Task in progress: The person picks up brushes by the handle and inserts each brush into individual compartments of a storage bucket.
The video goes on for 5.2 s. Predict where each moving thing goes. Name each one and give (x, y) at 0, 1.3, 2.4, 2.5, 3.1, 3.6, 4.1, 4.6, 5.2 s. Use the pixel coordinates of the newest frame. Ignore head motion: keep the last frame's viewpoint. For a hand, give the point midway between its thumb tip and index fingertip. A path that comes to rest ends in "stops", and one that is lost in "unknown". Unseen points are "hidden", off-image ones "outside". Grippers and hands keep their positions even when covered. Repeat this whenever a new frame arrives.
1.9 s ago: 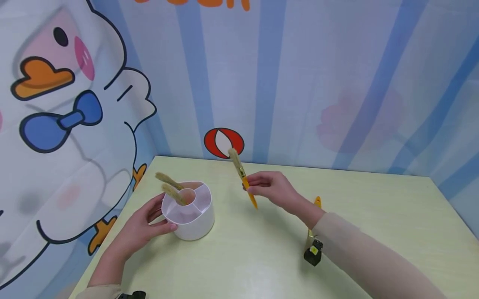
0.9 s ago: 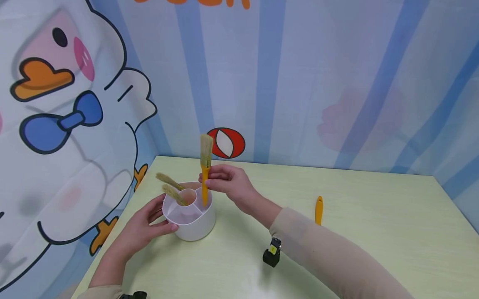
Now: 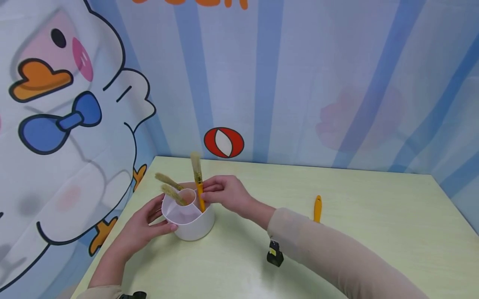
right hand: (203, 188) (213, 182) (246, 182) (249, 182) (267, 187) (281, 193) (290, 200) (302, 214) (306, 218)

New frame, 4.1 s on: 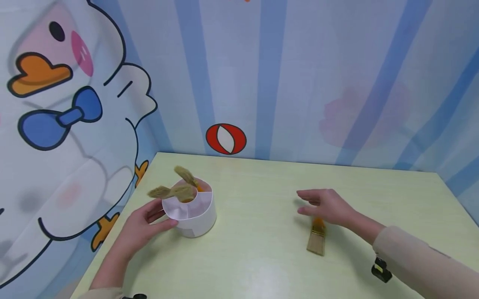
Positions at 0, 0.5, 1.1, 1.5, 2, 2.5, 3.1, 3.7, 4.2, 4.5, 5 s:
wide orange-handled paintbrush: (319, 227) (319, 227) (318, 223) (310, 222) (304, 222) (304, 223) (295, 219) stops
right hand: (292, 197) (304, 212) (309, 217) (302, 216) (298, 216) (302, 223) (292, 223) (289, 217) (291, 206) (292, 211) (294, 212)

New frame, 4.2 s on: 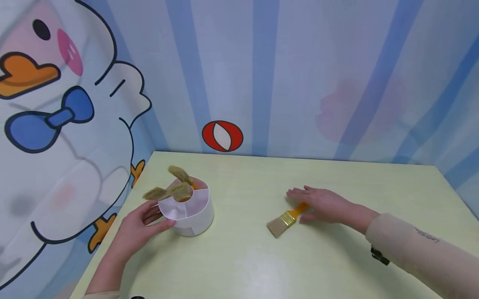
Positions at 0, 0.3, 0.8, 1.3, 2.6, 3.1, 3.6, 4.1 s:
wide orange-handled paintbrush: (293, 215) (293, 215) (292, 214) (283, 200) (202, 191) (191, 175) (193, 173) (199, 187)
right hand: (289, 202) (290, 208) (292, 209) (283, 198) (209, 192) (196, 176) (196, 175) (202, 189)

